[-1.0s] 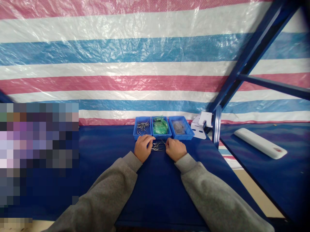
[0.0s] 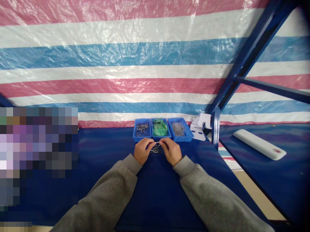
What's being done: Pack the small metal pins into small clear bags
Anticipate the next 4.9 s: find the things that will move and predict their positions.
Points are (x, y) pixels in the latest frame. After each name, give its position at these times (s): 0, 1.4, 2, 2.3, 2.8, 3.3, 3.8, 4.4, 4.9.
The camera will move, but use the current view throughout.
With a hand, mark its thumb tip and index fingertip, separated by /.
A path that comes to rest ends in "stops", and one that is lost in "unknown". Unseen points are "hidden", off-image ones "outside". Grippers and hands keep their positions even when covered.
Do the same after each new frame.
small metal pin: (156, 143) (156, 143) (155, 143) (155, 142) (145, 125) hidden hidden hidden hidden
left hand: (154, 143)/(154, 143) (153, 142)/(154, 139) (153, 142)/(153, 144) (152, 142)/(154, 141) (144, 126)/(146, 124) (147, 140)/(151, 140) (152, 143)/(155, 142) (154, 145)/(154, 145) (152, 144)/(153, 144)
right hand: (161, 143)/(159, 143) (160, 146)/(157, 148) (160, 145)/(157, 147) (159, 145)/(158, 149) (159, 145)/(159, 149) (162, 152)/(162, 150) (163, 149)/(162, 150) (161, 144)/(158, 145) (161, 143)/(158, 142)

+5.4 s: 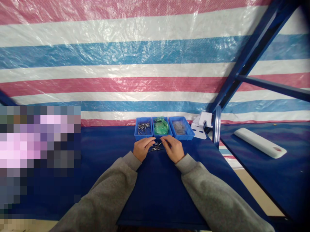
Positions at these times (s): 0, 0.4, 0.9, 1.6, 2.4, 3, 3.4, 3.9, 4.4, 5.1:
small metal pin: (157, 141) (157, 141) (156, 140) (153, 141) (148, 127) hidden hidden hidden hidden hidden
left hand: (154, 142)/(156, 139) (154, 142)/(156, 138) (155, 141)/(155, 140) (152, 138)/(152, 137) (145, 129)/(146, 128) (152, 141)/(155, 140) (152, 142)/(155, 141) (152, 141)/(154, 140) (152, 141)/(155, 140) (151, 139)/(153, 137)
right hand: (163, 140)/(160, 140) (161, 143)/(158, 141) (160, 140)/(158, 143) (163, 139)/(159, 140) (164, 140)/(161, 139) (164, 145)/(162, 143) (163, 153)/(162, 150) (167, 152)/(166, 149) (164, 152)/(167, 150) (160, 138)/(161, 138)

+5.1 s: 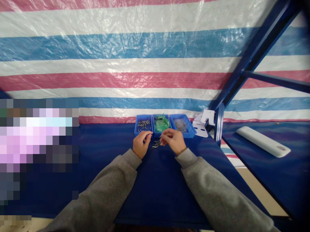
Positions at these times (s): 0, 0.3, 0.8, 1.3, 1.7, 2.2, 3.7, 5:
left hand: (151, 136)/(153, 134) (156, 140)/(157, 138) (156, 137)/(157, 137) (156, 139)/(156, 140) (154, 138)/(156, 136) (156, 139)/(156, 137) (150, 138)/(155, 138) (156, 145)/(158, 141)
right hand: (161, 135)/(162, 136) (163, 137)/(164, 138) (161, 137)/(160, 143) (160, 140)/(160, 142) (162, 138)/(160, 139) (160, 141)/(158, 139) (160, 145)/(159, 143) (163, 140)/(162, 141)

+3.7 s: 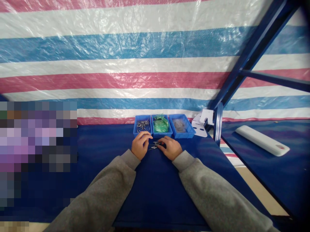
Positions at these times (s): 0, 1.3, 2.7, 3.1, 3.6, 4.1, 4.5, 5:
left hand: (148, 139)/(154, 139) (155, 146)/(157, 142) (156, 143)/(157, 143) (154, 142)/(155, 141) stops
right hand: (159, 145)/(158, 143) (162, 141)/(161, 141) (161, 138)/(161, 139) (159, 139)/(160, 143) (159, 140)/(159, 142) (160, 139)/(160, 143) (161, 138)/(161, 141) (158, 141)/(157, 142)

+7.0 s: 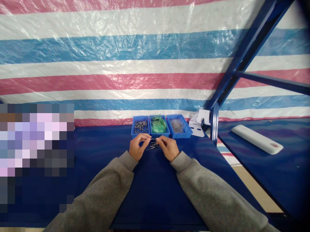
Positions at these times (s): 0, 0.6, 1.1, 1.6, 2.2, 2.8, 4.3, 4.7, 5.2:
small metal pin: hidden hidden hidden hidden hidden hidden (152, 141) (153, 142) (143, 140)
left hand: (149, 140)/(149, 140) (151, 141)/(154, 140) (151, 141)/(152, 139) (151, 142)/(151, 143) (140, 127)/(144, 123) (146, 141)/(151, 142) (150, 142)/(152, 142) (151, 143)/(152, 142) (141, 138)/(140, 139)
right hand: (158, 139)/(157, 145) (159, 138)/(158, 143) (156, 142)/(154, 142) (156, 141)/(158, 149) (156, 142)/(157, 147) (156, 147)/(156, 147) (157, 141)/(155, 142) (157, 141)/(156, 143) (151, 154)/(153, 150)

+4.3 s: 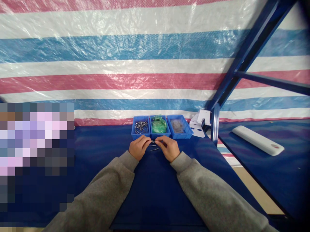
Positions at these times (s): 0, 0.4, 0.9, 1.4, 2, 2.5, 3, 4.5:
small metal pin: (153, 141) (154, 142) (144, 140) (144, 138) (153, 139) (155, 139) (149, 141) (154, 141)
left hand: (151, 142)/(152, 142) (152, 143)/(153, 142) (142, 138)/(141, 139) (143, 138)/(141, 139) (149, 140)/(150, 140) (151, 141)/(152, 140) (148, 140)/(147, 141) (152, 142)/(152, 146)
right hand: (157, 142)/(155, 142) (158, 141)/(156, 144) (152, 155)/(153, 150) (153, 153)/(155, 151) (158, 141)/(156, 142) (161, 139)/(159, 140) (160, 139)/(158, 140) (159, 141)/(157, 143)

